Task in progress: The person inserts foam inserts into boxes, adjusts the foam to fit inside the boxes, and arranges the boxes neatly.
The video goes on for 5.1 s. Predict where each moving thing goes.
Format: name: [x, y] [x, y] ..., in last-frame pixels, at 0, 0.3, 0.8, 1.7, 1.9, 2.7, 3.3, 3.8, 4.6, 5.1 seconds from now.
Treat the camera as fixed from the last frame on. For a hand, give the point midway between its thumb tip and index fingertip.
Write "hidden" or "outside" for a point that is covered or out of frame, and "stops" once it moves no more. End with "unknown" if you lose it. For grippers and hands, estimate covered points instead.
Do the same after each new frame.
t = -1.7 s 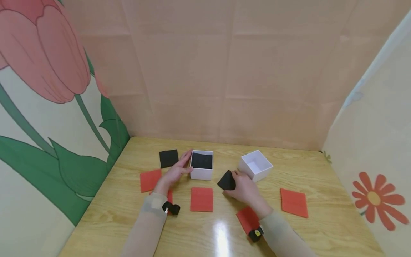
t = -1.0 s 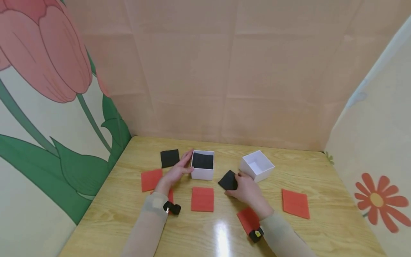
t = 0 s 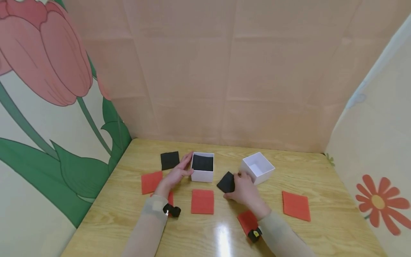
black foam square: [227, 183] [227, 184] [226, 183] [225, 168] [223, 166] [208, 157] [203, 160] stops
right hand: [236, 186] [237, 188] [236, 186] [233, 171] [230, 168] [215, 158] [210, 160] [209, 162] [209, 159] [218, 157]

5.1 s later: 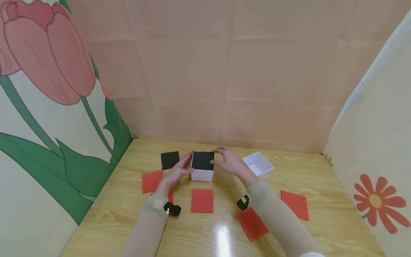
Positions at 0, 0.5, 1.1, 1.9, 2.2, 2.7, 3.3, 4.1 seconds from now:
right hand: [219, 156] [218, 159] [217, 161] [205, 160] [204, 160] [214, 162] [214, 163] [205, 161]

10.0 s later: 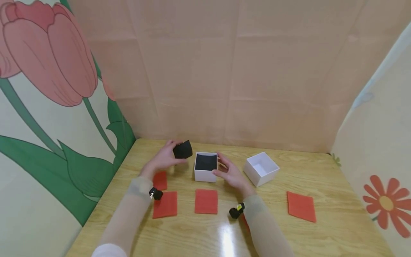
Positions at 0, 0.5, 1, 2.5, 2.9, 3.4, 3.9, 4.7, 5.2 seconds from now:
black foam square: [182, 150] [201, 160] [206, 160] stops
left hand: [193, 152] [210, 161] [216, 160] [209, 156] [209, 161] [212, 162] [219, 161] [216, 158] [214, 159]

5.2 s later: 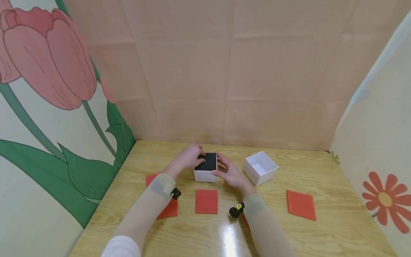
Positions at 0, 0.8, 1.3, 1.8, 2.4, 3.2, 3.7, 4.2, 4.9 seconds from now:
left hand: [213, 159] [214, 160] [219, 160] [212, 159] [214, 161] [215, 163] [215, 163] [216, 158] [238, 161]
right hand: [222, 162] [223, 162] [223, 162] [222, 162] [223, 162] [222, 162] [223, 161] [228, 158] [263, 161]

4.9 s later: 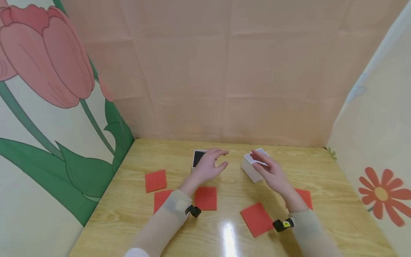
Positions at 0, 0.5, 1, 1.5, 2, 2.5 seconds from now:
left hand: [236, 158] [251, 162] [259, 160] [263, 162] [261, 162] [259, 161]
right hand: [261, 158] [286, 168] [300, 180] [302, 191] [301, 198] [302, 200]

